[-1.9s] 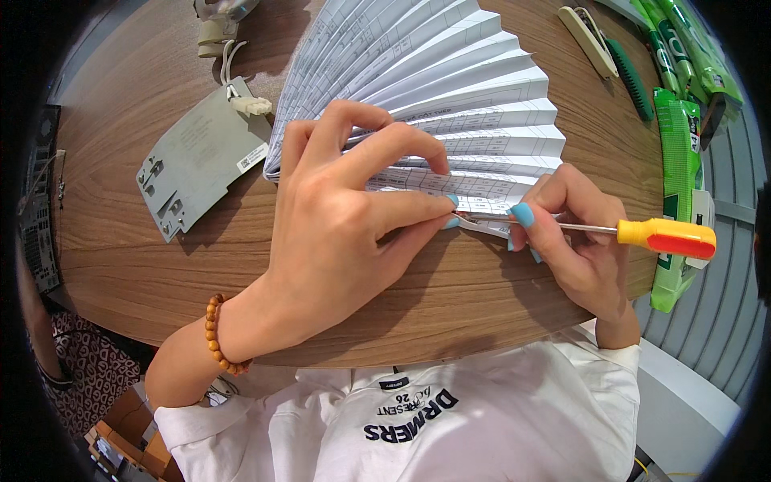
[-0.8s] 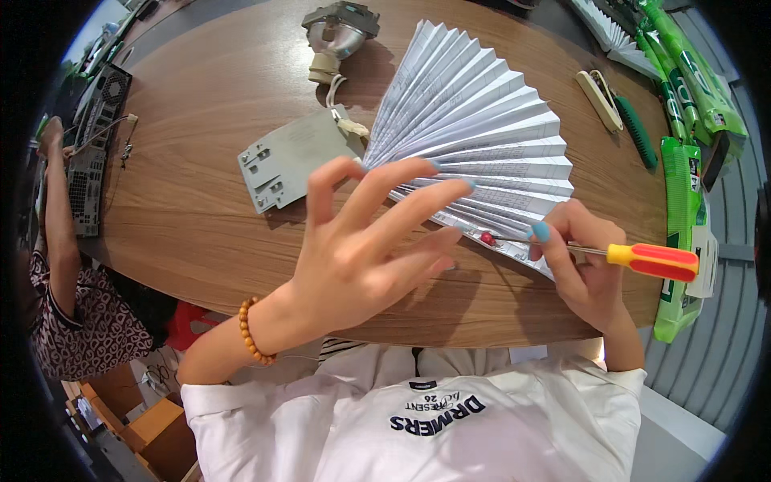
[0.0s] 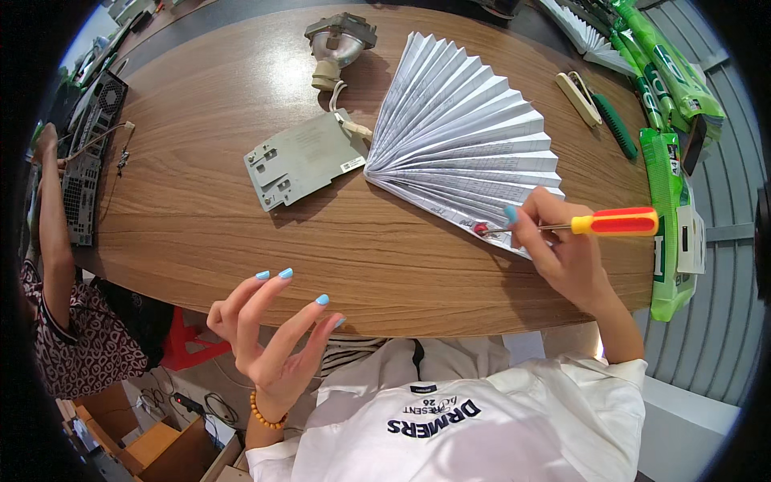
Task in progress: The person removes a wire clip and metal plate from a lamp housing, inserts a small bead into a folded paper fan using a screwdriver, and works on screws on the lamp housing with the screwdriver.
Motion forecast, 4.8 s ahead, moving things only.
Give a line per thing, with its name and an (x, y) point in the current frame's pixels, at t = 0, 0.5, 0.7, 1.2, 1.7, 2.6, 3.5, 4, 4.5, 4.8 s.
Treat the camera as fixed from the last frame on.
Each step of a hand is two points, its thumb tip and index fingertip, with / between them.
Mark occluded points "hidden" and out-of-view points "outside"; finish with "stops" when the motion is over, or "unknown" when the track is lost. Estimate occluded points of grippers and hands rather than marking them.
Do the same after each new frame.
red and yellow screwdriver: (573, 225) (622, 242) (590, 243) (611, 196) (644, 443) (606, 160) (600, 180) stops
folded paper fan: (464, 139) (464, 139) (464, 139) (464, 139) (464, 139) (464, 139) (602, 28) (561, 80) stops
small red bead: (479, 228) (479, 228) (483, 227) (508, 226) hidden hidden hidden hidden hidden hidden
grey metal plate with connector: (305, 160) (305, 160) (305, 160) (305, 160) (305, 160) (305, 160) (305, 160) (275, 23) outside (455, 88)
projector lamp housing: (337, 43) (337, 43) (337, 43) (337, 43) (337, 43) (337, 43) (337, 43) (344, 51) (563, 41) (514, 188)
left hand: (334, 319)/(319, 305) (355, 313)/(347, 302) (367, 312)/(363, 301) (357, 312)/(355, 302) (348, 302)/(351, 290) (335, 309)/(330, 301) (305, 214)/(260, 137) (255, 75)/(231, 9) outside (414, 88)/(408, 35)
right hand: (512, 217)/(531, 230) (549, 223)/(556, 238) (524, 228)/(538, 239) (563, 198)/(559, 214) (643, 448)/(643, 450) (596, 172)/(601, 169) (666, 92)/(660, 77) (612, 175)/(615, 169) (613, 167)/(615, 170) (598, 175)/(604, 180)

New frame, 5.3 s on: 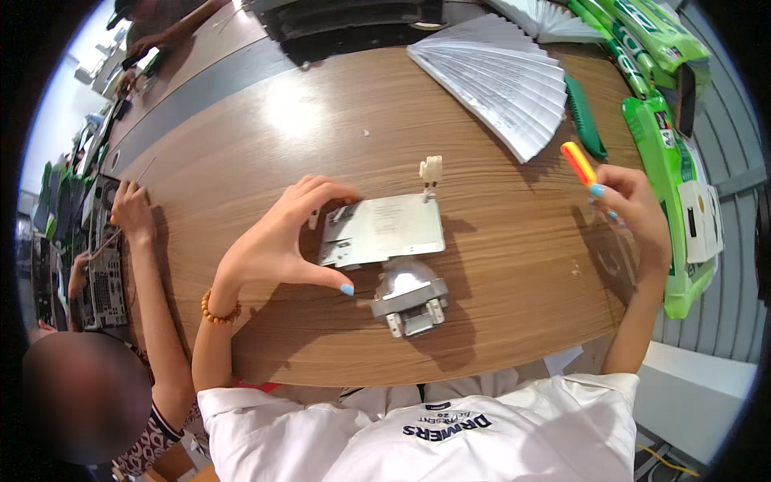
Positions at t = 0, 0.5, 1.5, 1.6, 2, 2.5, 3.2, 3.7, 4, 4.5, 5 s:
red and yellow screwdriver: (595, 188) (629, 153) (525, 241) (521, 239) (427, 250) (491, 260) (470, 237) (509, 248) (510, 248) (501, 240) (494, 248)
projector lamp housing: (410, 295) (401, 297) (412, 312) (412, 312) (408, 306) (410, 300) (387, 301) (410, 302) (412, 306) (413, 310) (410, 316)
left hand: (348, 290)/(354, 194) (366, 331)/(414, 223) (401, 354)/(425, 286) (402, 355)/(426, 288) (396, 353)/(422, 280) (398, 340)/(421, 278) (440, 297)/(442, 276) (392, 336)/(404, 276) (391, 338)/(402, 282) (393, 339)/(401, 290) (395, 343)/(417, 294)
right hand: (589, 194)/(590, 204) (633, 145)/(615, 147) (519, 227)/(528, 199) (512, 231)/(524, 198) (446, 286)/(429, 250) (448, 304)/(481, 245) (484, 288)/(499, 193) (535, 249)/(558, 165) (546, 241)/(567, 161) (535, 233)/(549, 154) (531, 232)/(542, 145)

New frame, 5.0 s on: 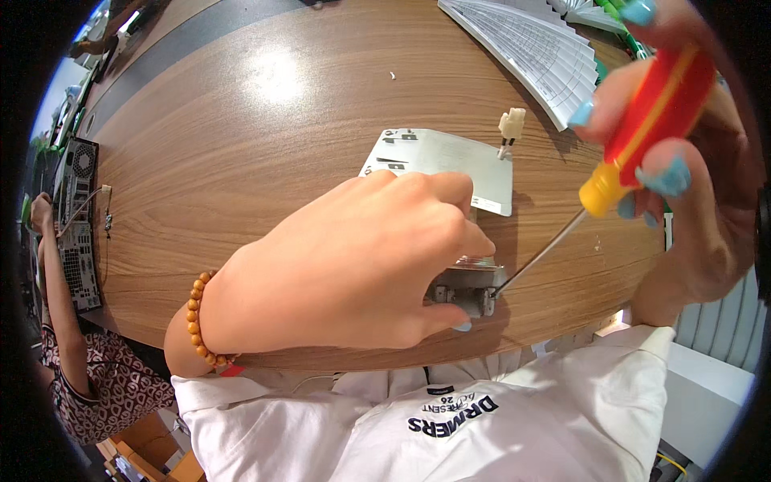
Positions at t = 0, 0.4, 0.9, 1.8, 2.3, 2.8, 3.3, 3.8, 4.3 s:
red and yellow screwdriver: (593, 204) (665, 283) (683, 281) (680, 302) (693, 285) (694, 314) (707, 305) (701, 320) (670, 366)
grey metal plate with connector: (443, 165) (454, 162) (460, 148) (457, 148) (450, 150) (456, 151) stops
projector lamp housing: (466, 281) (481, 278) (505, 276) (503, 279) (490, 277) (503, 281) stops
left hand: (442, 314)/(471, 254) (469, 313)/(501, 260) (491, 296)/(514, 249) (491, 294)/(513, 246) (490, 294)/(506, 244) (494, 295)/(507, 248) (490, 286)/(507, 243) (495, 293)/(507, 246) (490, 285)/(504, 243)
right hand: (632, 192)/(636, 111) (677, 334)/(709, 254) (697, 277)/(701, 239) (654, 273)/(692, 246) (663, 267)/(699, 237) unknown

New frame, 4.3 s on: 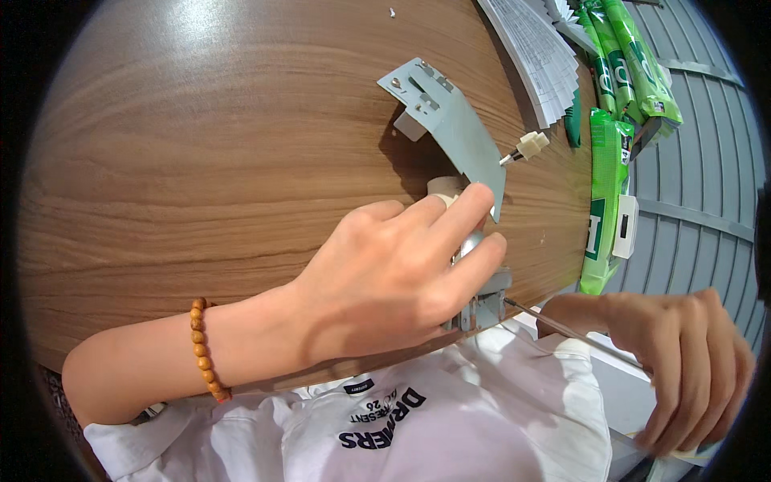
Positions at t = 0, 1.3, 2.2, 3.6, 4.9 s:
red and yellow screwdriver: (641, 368) (651, 356) (680, 274) (667, 265) (660, 288)
grey metal plate with connector: (451, 124) (450, 125) (415, 56) (419, 49) (419, 49)
projector lamp housing: (481, 287) (478, 286) (448, 253) (470, 252) (468, 254)
left hand: (451, 281)/(478, 240) (454, 285)/(476, 246) (452, 287)/(477, 217) (448, 278)/(483, 217) (446, 284)/(481, 223)
right hand: (721, 409)/(707, 422) (739, 357)/(713, 377) (751, 284)/(728, 312) unknown

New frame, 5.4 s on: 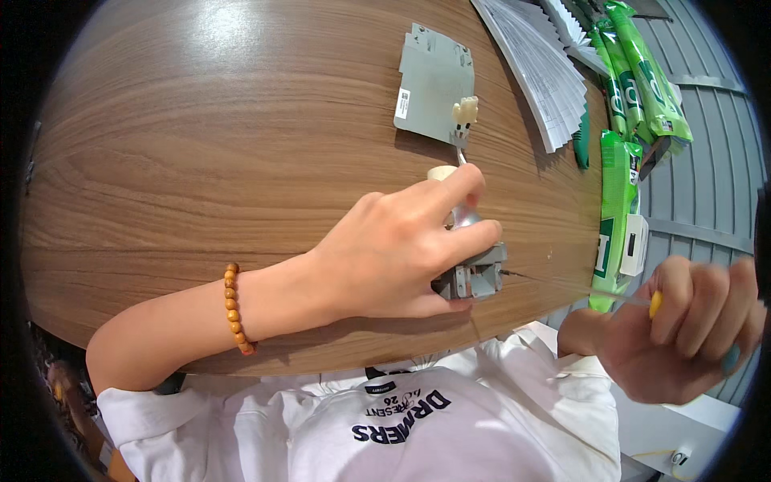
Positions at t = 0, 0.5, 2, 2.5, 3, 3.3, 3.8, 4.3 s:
red and yellow screwdriver: (648, 302) hidden hidden (632, 241) (642, 286) (636, 286) (635, 282) (639, 278)
grey metal plate with connector: (435, 87) (483, 127) (483, 95) stops
projector lamp housing: (470, 261) (456, 230) (437, 197) (486, 235) (465, 275) (467, 279) (471, 276) (478, 273)
left hand: (455, 285)/(484, 232) (454, 257)/(477, 210) (427, 240)/(463, 173) (482, 281)/(500, 202) (457, 306)/(490, 249) (458, 308)/(491, 250) (459, 305)/(496, 248) (464, 304)/(500, 247)
right hand: (750, 320)/(707, 355) (732, 224)/(690, 272) (671, 223)/(665, 179) (717, 237)/(685, 258) (660, 249)/(667, 245) (648, 248)/(659, 241) (720, 258)/(694, 290) (726, 255)/(696, 287)

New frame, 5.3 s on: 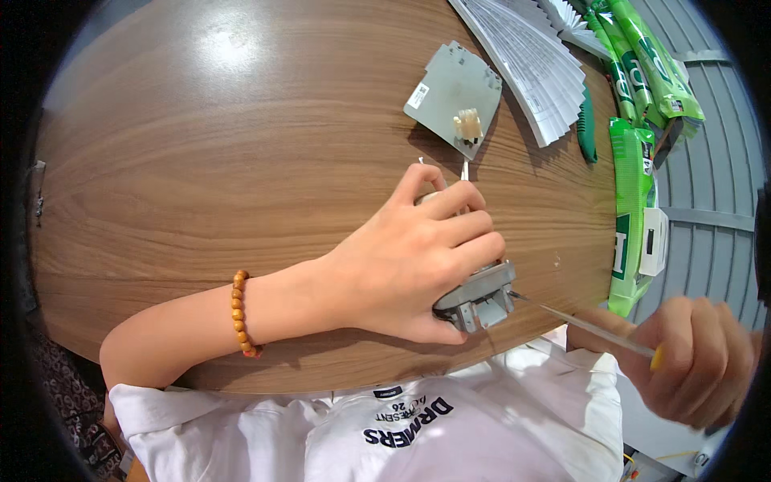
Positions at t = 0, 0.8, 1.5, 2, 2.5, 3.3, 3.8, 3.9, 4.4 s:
red and yellow screwdriver: (651, 355) (647, 321) (667, 315) (657, 339) (677, 291) (667, 282) (658, 318) (655, 319) (645, 276)
projector lamp housing: (475, 292) (478, 286) (477, 292) (478, 291) (478, 284) (476, 288) (474, 290) (475, 287) (494, 280)

